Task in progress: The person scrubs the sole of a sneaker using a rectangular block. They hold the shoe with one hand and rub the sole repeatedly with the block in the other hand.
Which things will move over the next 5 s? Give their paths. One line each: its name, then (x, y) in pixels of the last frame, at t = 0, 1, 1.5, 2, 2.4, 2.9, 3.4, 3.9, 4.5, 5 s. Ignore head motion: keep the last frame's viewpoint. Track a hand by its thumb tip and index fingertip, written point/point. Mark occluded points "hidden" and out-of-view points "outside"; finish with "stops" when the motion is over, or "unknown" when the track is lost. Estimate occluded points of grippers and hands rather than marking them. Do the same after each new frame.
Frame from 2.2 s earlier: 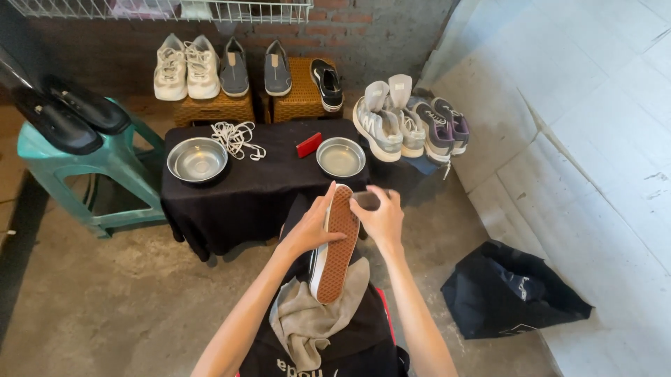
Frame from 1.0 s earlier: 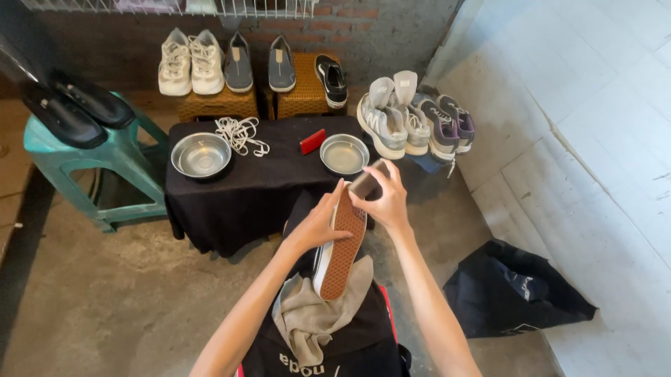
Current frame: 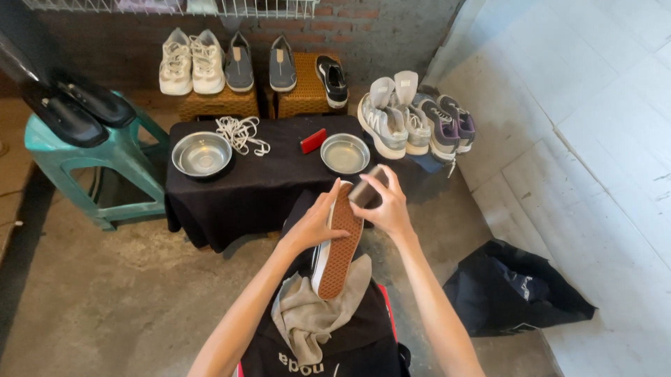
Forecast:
gray-brown rectangular scrubbing block: (367, 187) (369, 195) (367, 189) (359, 185) (363, 191) (356, 186) (352, 184) (350, 182) (353, 190) (360, 190)
right hand: (350, 205)/(363, 178) (353, 212)/(363, 183) (350, 205)/(362, 177) (340, 203)/(354, 172) (346, 210)/(358, 179) (339, 203)/(353, 171) (334, 201)/(349, 169) (331, 200)/(345, 169) (337, 208)/(349, 178) (341, 207)/(355, 180)

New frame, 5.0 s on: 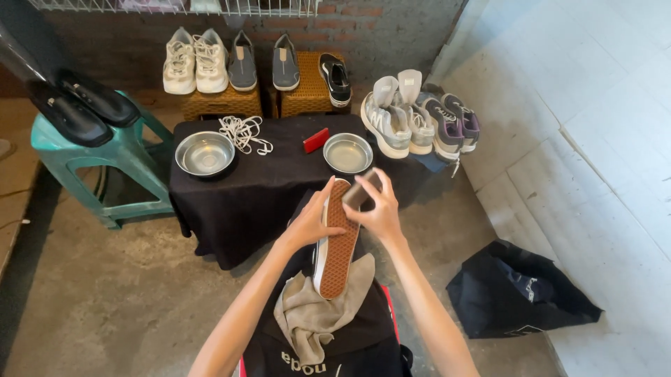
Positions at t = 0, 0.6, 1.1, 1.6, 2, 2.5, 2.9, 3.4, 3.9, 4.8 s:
gray-brown rectangular scrubbing block: (362, 190) (369, 201) (369, 206) (370, 203) (364, 200) (369, 208) (361, 201) (372, 208) (370, 202) (372, 201)
right hand: (343, 207)/(357, 179) (351, 220)/(361, 193) (354, 224)/(362, 199) (355, 223)/(363, 197) (350, 220)/(357, 194) (355, 228)/(362, 203) (348, 222)/(354, 194) (357, 227)/(366, 202) (354, 220)/(364, 196) (356, 221)/(366, 197)

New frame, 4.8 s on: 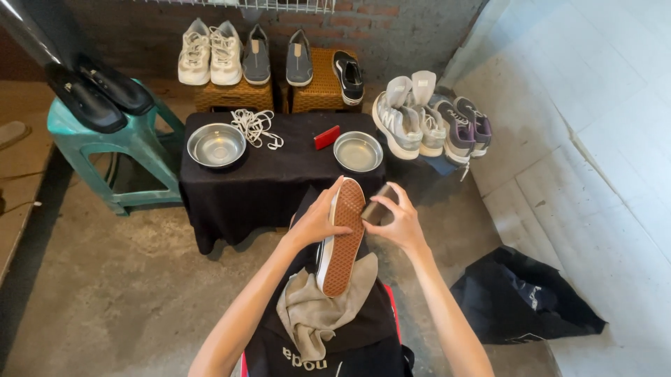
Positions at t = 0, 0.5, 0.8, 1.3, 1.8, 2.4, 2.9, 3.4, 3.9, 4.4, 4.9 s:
gray-brown rectangular scrubbing block: (380, 204) (377, 206) (369, 191) (372, 193) (380, 196) (371, 185) (373, 174) (370, 179) (377, 189) (378, 185) (369, 171)
right hand: (362, 223)/(374, 200) (360, 224)/(371, 200) (351, 208)/(364, 186) (354, 209)/(367, 188) (361, 212)/(374, 191) (352, 201)/(365, 179) (351, 188)/(369, 167) (351, 195)/(364, 173) (360, 207)/(373, 185) (360, 203)/(371, 180) (350, 188)/(365, 167)

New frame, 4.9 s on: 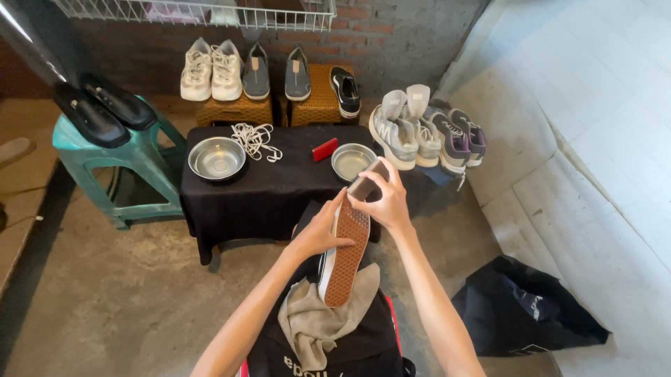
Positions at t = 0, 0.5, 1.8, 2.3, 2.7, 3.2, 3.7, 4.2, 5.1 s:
gray-brown rectangular scrubbing block: (367, 180) (369, 182) (363, 192) (376, 190) (377, 203) (372, 210) (367, 206) (358, 199) (379, 216)
left hand: (355, 244)/(346, 186) (356, 245)/(346, 184) (349, 245)/(337, 188) (351, 243)/(337, 185) (347, 243)/(333, 184) (352, 243)/(338, 185) (351, 245)/(335, 185) (353, 244)/(340, 184) (349, 243)/(333, 185)
right hand: (349, 196)/(363, 176) (349, 197)/(362, 176) (342, 205)/(367, 173) (360, 197)/(386, 171) (361, 206)/(382, 190) (355, 214)/(374, 198) (348, 213)/(369, 195) (342, 216)/(354, 190) (364, 231)/(372, 205)

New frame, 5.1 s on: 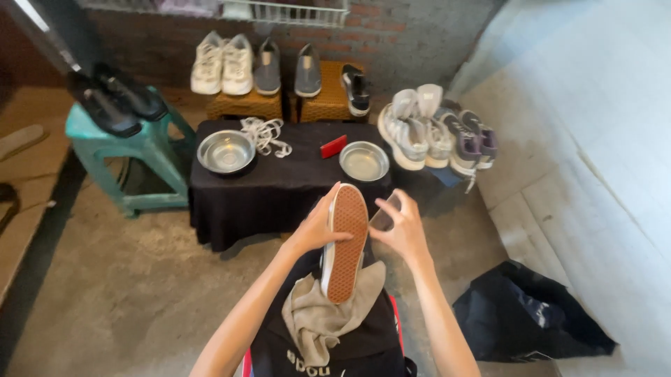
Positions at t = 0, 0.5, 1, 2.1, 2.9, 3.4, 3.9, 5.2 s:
gray-brown rectangular scrubbing block: (385, 213) (370, 213) (366, 202) (382, 210) (378, 194) (368, 188) (370, 184) (381, 184)
left hand: (354, 239)/(339, 180) (347, 236)/(331, 180) (351, 237)/(336, 178) (353, 238)/(338, 178) (353, 241)/(339, 180) (362, 242)/(353, 183) stops
right hand: (369, 227)/(378, 202) (357, 231)/(365, 197) (350, 222)/(359, 186) (369, 230)/(375, 197) (359, 207)/(379, 177) (351, 204)/(366, 173) (351, 199)/(366, 171) (360, 193)/(379, 169)

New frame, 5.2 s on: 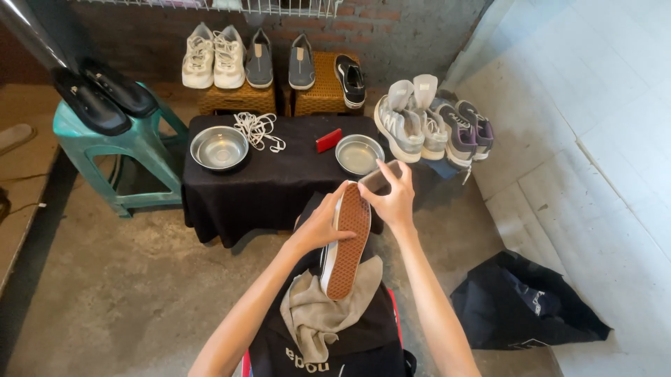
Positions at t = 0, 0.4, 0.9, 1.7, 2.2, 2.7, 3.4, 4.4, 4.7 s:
gray-brown rectangular scrubbing block: (380, 178) (381, 184) (381, 178) (376, 210) (375, 203) (368, 197) (360, 200) (373, 187) (373, 185)
right hand: (359, 188)/(378, 163) (360, 194)/(379, 168) (361, 189)/(380, 163) (361, 227)/(369, 196) (359, 221)/(367, 191) (353, 214)/(362, 184) (342, 219)/(352, 186) (356, 201)/(376, 169) (354, 197)/(376, 166)

